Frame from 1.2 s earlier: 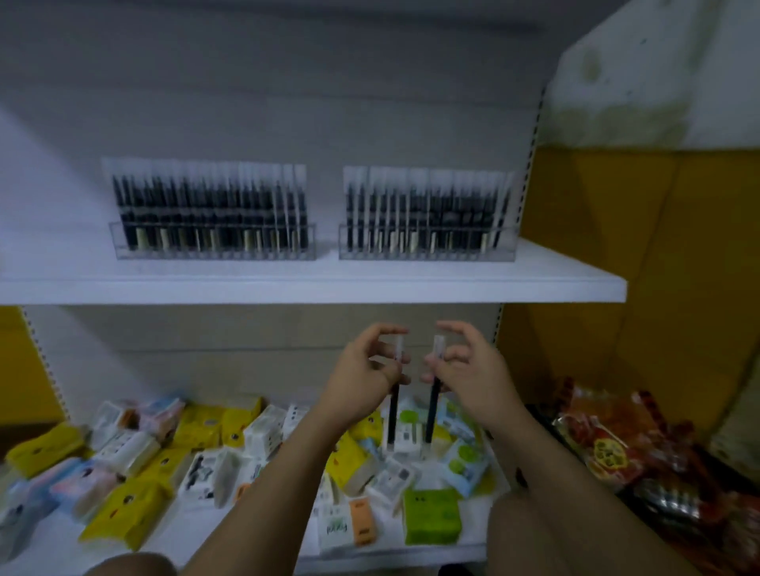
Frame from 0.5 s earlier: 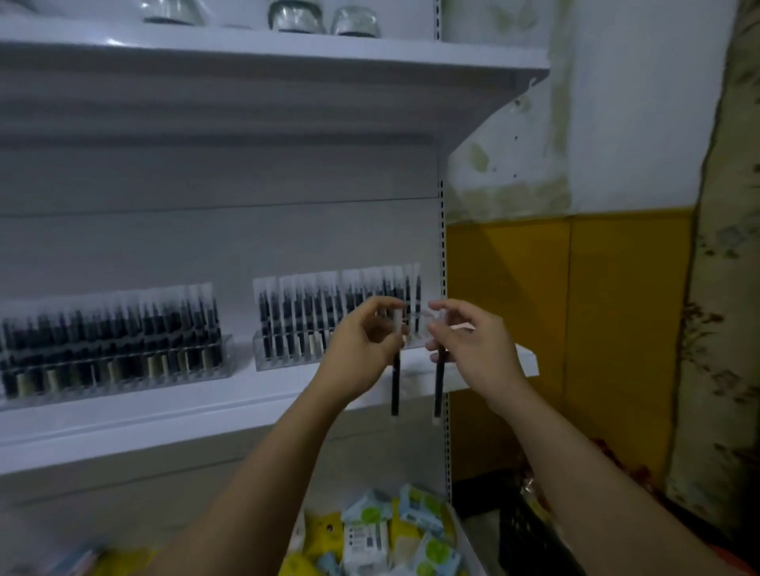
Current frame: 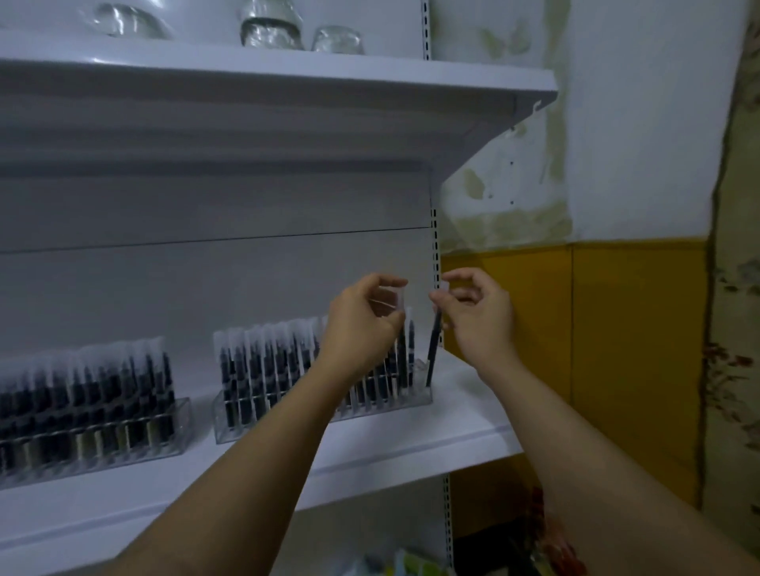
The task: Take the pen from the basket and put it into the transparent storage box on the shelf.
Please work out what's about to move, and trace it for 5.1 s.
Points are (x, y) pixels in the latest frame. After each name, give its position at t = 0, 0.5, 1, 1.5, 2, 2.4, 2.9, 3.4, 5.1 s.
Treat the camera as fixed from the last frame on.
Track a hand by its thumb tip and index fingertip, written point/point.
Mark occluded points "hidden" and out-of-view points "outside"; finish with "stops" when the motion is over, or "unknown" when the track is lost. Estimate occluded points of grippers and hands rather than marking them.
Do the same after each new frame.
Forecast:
black pen with clear cap: (401, 344) (407, 324) (401, 344) hidden hidden hidden hidden hidden hidden
black pen with clear cap: (436, 335) (421, 320) (411, 346) (409, 347) (409, 348) hidden hidden hidden hidden
left hand: (402, 307)/(406, 279) (405, 291)/(407, 273) (400, 302)/(405, 292) (399, 306)/(400, 294) (391, 319)/(390, 292) (359, 346)/(360, 311) (262, 502)/(261, 443) outside unknown
right hand: (432, 289)/(443, 278) (419, 283)/(430, 277) (413, 314)/(404, 303) (413, 339)/(400, 299) (409, 345)/(410, 296) (380, 372)/(378, 315) (288, 510)/(284, 443) outside outside

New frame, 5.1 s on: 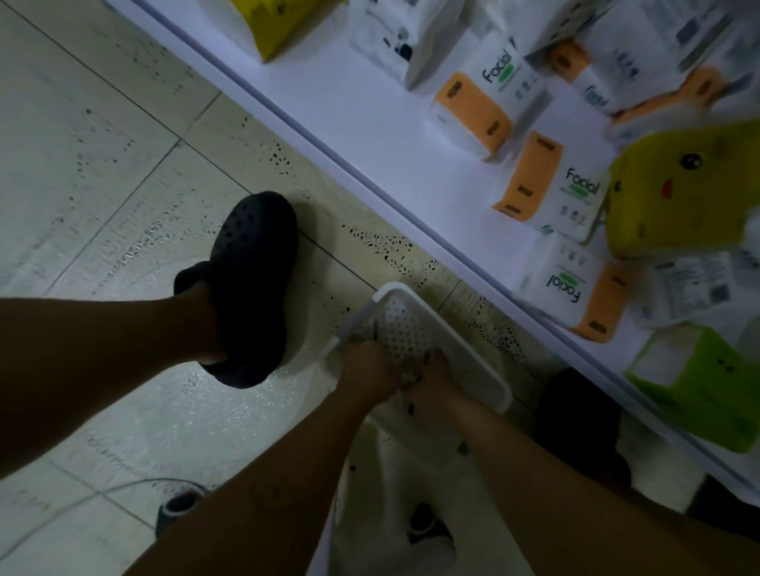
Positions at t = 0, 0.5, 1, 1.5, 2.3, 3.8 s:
black pen with clear cap: hidden (391, 405) (491, 412) hidden hidden hidden
black pen with clear cap: hidden (430, 420) (576, 483) hidden hidden hidden
right hand: (404, 378)/(411, 352) (422, 380)/(418, 380) (569, 423)/(599, 391) unknown

